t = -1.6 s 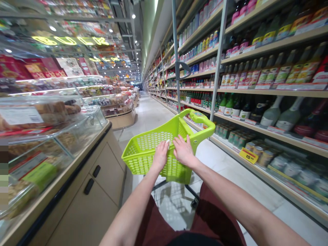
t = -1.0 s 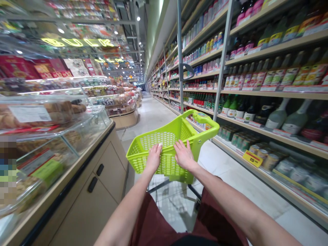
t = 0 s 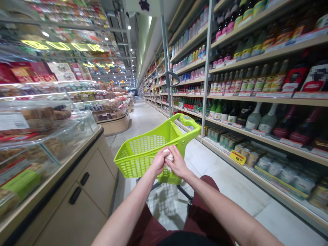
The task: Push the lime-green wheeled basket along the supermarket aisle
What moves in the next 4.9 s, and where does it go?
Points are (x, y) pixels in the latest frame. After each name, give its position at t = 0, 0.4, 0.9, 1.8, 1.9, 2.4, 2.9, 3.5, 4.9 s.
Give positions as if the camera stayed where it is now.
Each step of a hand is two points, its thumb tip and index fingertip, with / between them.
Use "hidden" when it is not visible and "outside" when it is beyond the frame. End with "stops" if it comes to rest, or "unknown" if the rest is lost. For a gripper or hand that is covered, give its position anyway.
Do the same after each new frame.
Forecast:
crumpled white wipe: (169, 156) (177, 150) (191, 136) (173, 150) (175, 151) (177, 147) (178, 144) (173, 147) (149, 167)
left hand: (170, 152)/(171, 147) (177, 152)/(180, 151) (181, 155)/(178, 152) (174, 151)/(178, 150) (175, 153)/(179, 153) (170, 166)/(169, 157) (166, 169)/(165, 157) unknown
right hand: (168, 160)/(168, 147) (177, 158)/(177, 145) (194, 141)/(191, 129) (175, 162)/(171, 149) (176, 163)/(171, 154) (180, 157)/(175, 155) (180, 151)/(175, 148) (175, 155)/(171, 152) (152, 172)/(146, 171)

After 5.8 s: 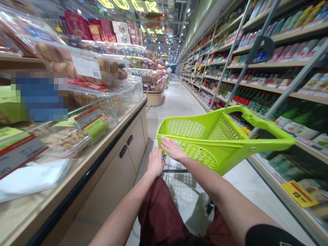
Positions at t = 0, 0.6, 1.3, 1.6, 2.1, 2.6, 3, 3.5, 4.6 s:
crumpled white wipe: (164, 140) (177, 146) (192, 158) (198, 145) (206, 137) (251, 139) (244, 142) (229, 144) (206, 137)
left hand: (162, 161)/(161, 149) (168, 162)/(167, 149) (183, 165)/(184, 151) (185, 164)/(186, 150) (194, 164)/(195, 150) (200, 155)/(201, 141) (206, 159)/(207, 145) (208, 163)/(211, 149) (190, 162)/(192, 150)
right hand: (165, 149)/(161, 146) (181, 155)/(175, 152) (193, 166)/(189, 162) (200, 154)/(193, 149) (206, 150)/(201, 145) (257, 144)/(250, 135) (251, 147)/(243, 139) (231, 153)/(223, 147) (207, 150)/(201, 144)

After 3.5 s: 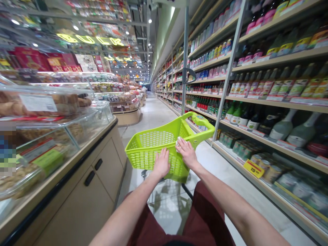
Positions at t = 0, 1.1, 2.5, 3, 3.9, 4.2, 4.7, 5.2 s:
crumpled white wipe: (178, 143) (162, 143) (148, 159) (136, 155) (133, 146) (156, 145) (199, 132) (194, 132)
left hand: (167, 164)/(168, 151) (154, 168)/(155, 156) (138, 174)/(137, 162) (131, 174)/(130, 162) (130, 173)/(130, 162) (139, 165)/(138, 153) (153, 159)/(152, 146) (151, 162)/(151, 149)
right hand: (180, 150)/(175, 147) (165, 153)/(159, 149) (150, 167)/(147, 166) (138, 163)/(135, 162) (136, 155)/(131, 152) (158, 150)/(154, 148) (201, 133)/(197, 129) (198, 135)/(193, 133)

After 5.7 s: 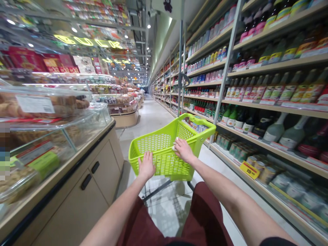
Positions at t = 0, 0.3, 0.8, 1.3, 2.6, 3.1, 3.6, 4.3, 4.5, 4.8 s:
lime-green shopping cart: (169, 148) (170, 148) (171, 147) (170, 146) (171, 142) stops
crumpled white wipe: (176, 143) (186, 137) (177, 141) (172, 144) (174, 155) (168, 155) (167, 155) (162, 155) (178, 153) (168, 155)
left hand: (152, 165)/(151, 153) (151, 166)/(150, 153) (143, 169)/(141, 156) (146, 171)/(146, 158) (160, 171)/(161, 158) (158, 170)/(160, 158) (159, 172)/(161, 159) (156, 169)/(159, 158) (157, 169)/(159, 157) (160, 169)/(164, 159)
right hand: (176, 151)/(174, 148) (188, 140)/(184, 136) (180, 146)/(174, 143) (173, 150)/(168, 148) (178, 163)/(171, 158) (173, 163)/(166, 158) (170, 164)/(164, 157) (164, 164)/(159, 158) (181, 161)/(176, 155) (171, 165)/(165, 159)

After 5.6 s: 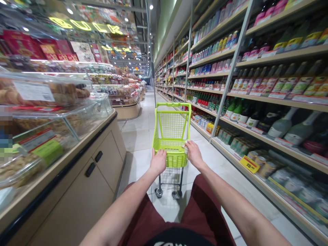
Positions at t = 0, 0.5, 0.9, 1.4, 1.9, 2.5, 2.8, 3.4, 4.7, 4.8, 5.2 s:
crumpled white wipe: (186, 146) (184, 146) (179, 147) (173, 152) (189, 152) (189, 148) (180, 151) (169, 151) (166, 160) (168, 164) (169, 160)
left hand: (164, 160)/(167, 152) (164, 162)/(167, 153) (160, 164)/(164, 152) (175, 158)/(178, 149) (162, 162)/(164, 151) (157, 163)/(161, 151) (156, 162)/(161, 151) (159, 163)/(162, 151) (153, 171)/(155, 160) (154, 173)/(156, 162) (160, 168)/(163, 159)
right hand: (190, 150)/(184, 145) (187, 150)/(182, 145) (183, 157)/(176, 151) (174, 155)/(174, 146) (192, 156)/(186, 151) (192, 155)/(186, 149) (182, 158)/(178, 152) (172, 158)/(166, 155) (167, 169)/(163, 168) (167, 171)/(164, 171) (169, 168)/(166, 165)

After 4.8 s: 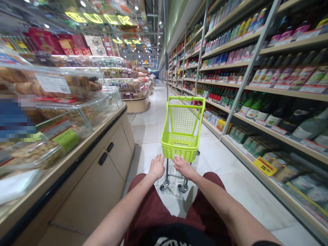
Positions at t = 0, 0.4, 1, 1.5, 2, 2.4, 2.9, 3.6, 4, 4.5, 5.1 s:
lime-green shopping cart: (183, 130) (183, 130) (183, 130) (183, 130) (183, 130) (183, 130) (182, 129) (179, 131) (176, 132) (175, 134) (177, 138)
crumpled white wipe: (175, 159) (177, 155) (185, 161) (178, 157) (167, 151) (166, 147) (188, 146) (202, 144) (190, 152) (205, 151) (206, 146)
left hand: (161, 166)/(164, 156) (167, 162)/(170, 153) (175, 167)/(180, 158) (165, 163)/(169, 154) (158, 162)/(161, 151) (155, 160)/(158, 149) (163, 153)/(167, 142) (175, 162)/(180, 151) (179, 160)/(185, 148) (170, 148)/(175, 138) (154, 136)/(160, 129)
right hand: (175, 166)/(171, 165) (177, 163)/(173, 159) (186, 169)/(182, 167) (178, 166)/(175, 164) (167, 161)/(164, 158) (167, 158)/(164, 154) (192, 150)/(188, 141) (205, 147)/(201, 142) (194, 155)/(189, 150) (209, 153)/(203, 150) (210, 150)/(205, 142)

